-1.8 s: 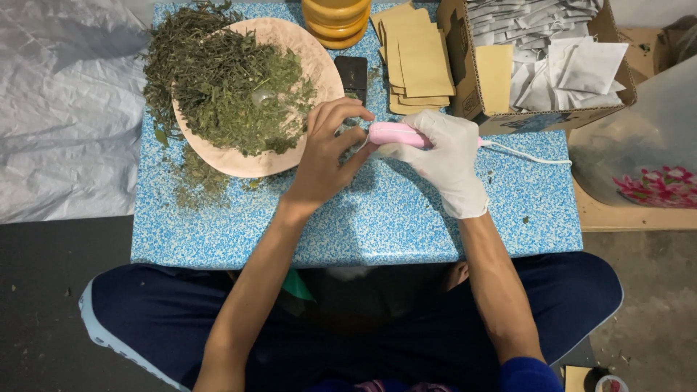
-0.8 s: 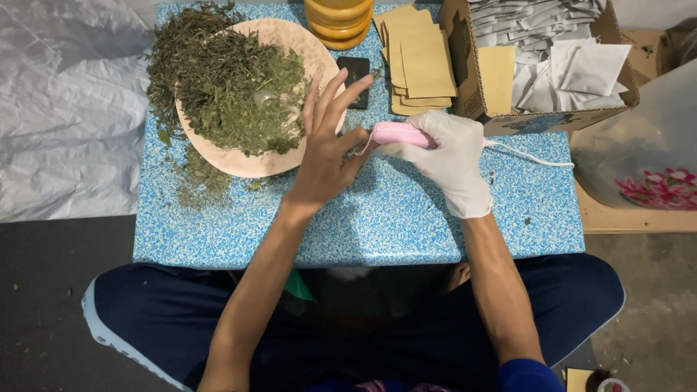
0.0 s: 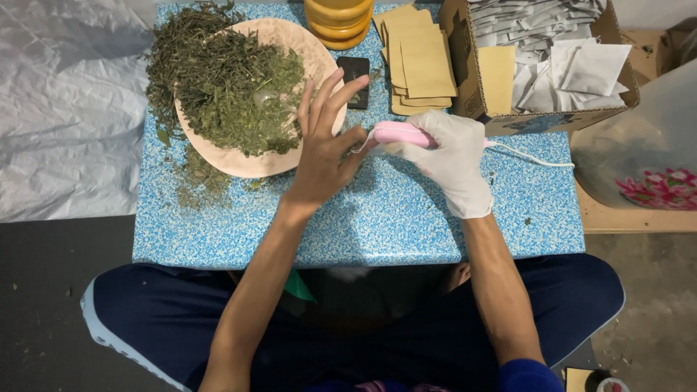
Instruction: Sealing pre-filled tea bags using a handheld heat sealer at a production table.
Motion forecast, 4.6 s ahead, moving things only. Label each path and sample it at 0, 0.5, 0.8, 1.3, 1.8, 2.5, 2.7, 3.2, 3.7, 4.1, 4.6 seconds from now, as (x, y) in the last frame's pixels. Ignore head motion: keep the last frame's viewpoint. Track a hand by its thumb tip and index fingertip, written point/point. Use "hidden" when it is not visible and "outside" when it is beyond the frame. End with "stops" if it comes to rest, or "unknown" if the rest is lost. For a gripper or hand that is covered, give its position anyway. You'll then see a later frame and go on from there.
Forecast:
pink handheld heat sealer: (412, 134) (412, 134) (412, 132) (413, 133) (413, 132) (415, 131) (415, 131) (415, 130) (417, 130) (423, 127) (428, 126)
white filled tea bag: (372, 144) (373, 143) (371, 142) (371, 141) (370, 139) (367, 137) (366, 135) (363, 133) (360, 132) (351, 123) (346, 123)
left hand: (384, 140)/(368, 147) (382, 138)/(366, 146) (381, 138)/(364, 146) (378, 137)/(362, 145) (374, 135)/(358, 145) (366, 134)/(355, 142) (364, 130)/(352, 141) (358, 128)/(348, 139) (354, 126)/(345, 136) (336, 119)/(326, 134) (336, 120)/(331, 132)
right hand: (379, 146)/(405, 134) (382, 150)/(405, 133) (382, 139)/(403, 134) (383, 139)/(406, 137) (386, 138)/(404, 134) (387, 137)/(408, 136) (387, 136)/(409, 136) (388, 136)/(414, 139) (391, 135)/(413, 136) (395, 131)/(406, 121) (394, 136)/(415, 121)

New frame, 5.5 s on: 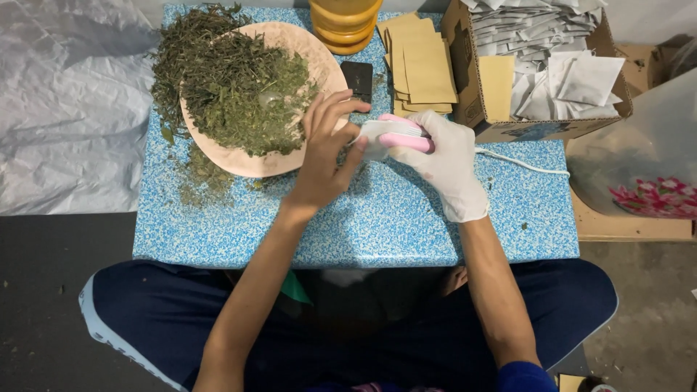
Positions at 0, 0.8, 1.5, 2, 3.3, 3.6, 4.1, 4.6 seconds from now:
pink handheld heat sealer: (415, 140) (413, 137) (413, 139) (407, 143) (408, 152) stops
white filled tea bag: (380, 137) (381, 147) (380, 151) (380, 155) (389, 166) stops
left hand: (370, 138)/(364, 146) (379, 143)/(374, 148) (380, 143)/(375, 148) (386, 152)/(384, 124) (396, 162)/(391, 144) (395, 161)/(390, 145) (399, 166)/(391, 148) (399, 168)/(384, 151)
right hand: (385, 150)/(405, 126) (384, 150)/(403, 130) (380, 151)/(401, 130) (380, 152)/(398, 141) (424, 132)/(425, 143) (419, 132)/(428, 148) stops

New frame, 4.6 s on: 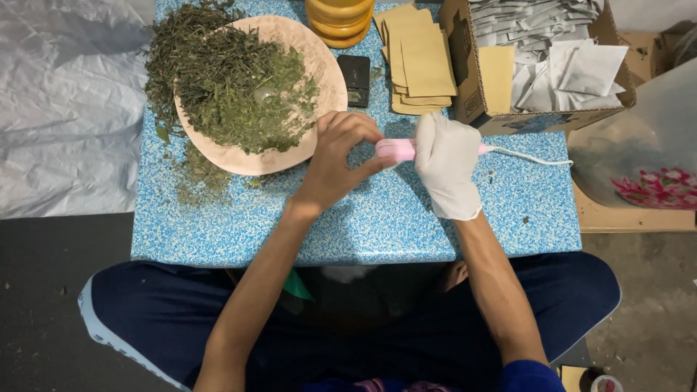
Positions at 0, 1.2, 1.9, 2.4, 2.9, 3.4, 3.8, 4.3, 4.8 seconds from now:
pink handheld heat sealer: (408, 150) (413, 148) (418, 144) (422, 143) (425, 141) (428, 139) (430, 138) (442, 132) (436, 132)
white filled tea bag: (389, 166) (390, 163) (388, 155) (385, 153) (383, 149) (382, 148) (381, 147) (363, 132) (386, 143)
left hand: (398, 164)/(383, 146) (399, 159)/(376, 160) (395, 156)/(371, 161) (389, 153)/(367, 157) (388, 150)/(363, 155) (385, 147)/(359, 154) (383, 148)/(357, 155) (365, 137)/(342, 145) (379, 146)/(368, 149)
right hand: (419, 125)/(425, 143) (428, 120)/(426, 140) (432, 118)/(432, 137) (438, 118)/(435, 133) (439, 116)/(437, 132) (441, 117)/(441, 132) (443, 116)/(441, 128) (462, 110)/(450, 127) (460, 110)/(441, 127)

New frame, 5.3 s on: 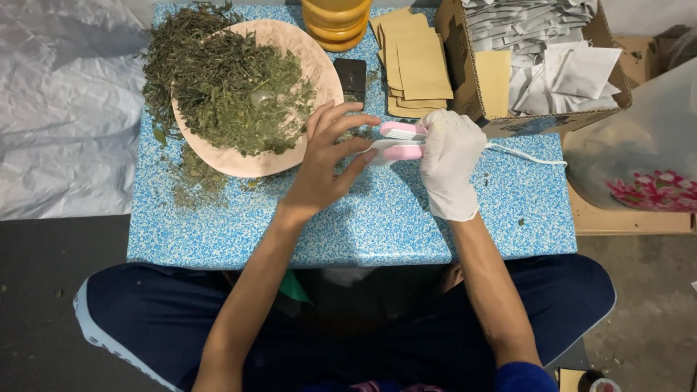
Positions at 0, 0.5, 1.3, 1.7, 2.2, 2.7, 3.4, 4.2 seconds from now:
pink handheld heat sealer: (415, 142) (411, 143) (410, 144) (409, 146) (395, 154) (410, 145) (408, 147) (415, 142)
left hand: (377, 152)/(377, 152) (379, 152)/(379, 153) (380, 153)/(378, 155) (383, 155)/(379, 154) (402, 167)/(378, 152) (418, 160)/(397, 147) (416, 158)/(391, 153) (394, 151)/(383, 153)
right hand: (436, 124)/(424, 137) (433, 135)/(423, 138) (430, 131)/(421, 142) (429, 135)/(423, 148) (404, 143)/(412, 154) (423, 138)/(423, 146) (429, 135)/(423, 148) (438, 129)/(427, 141)

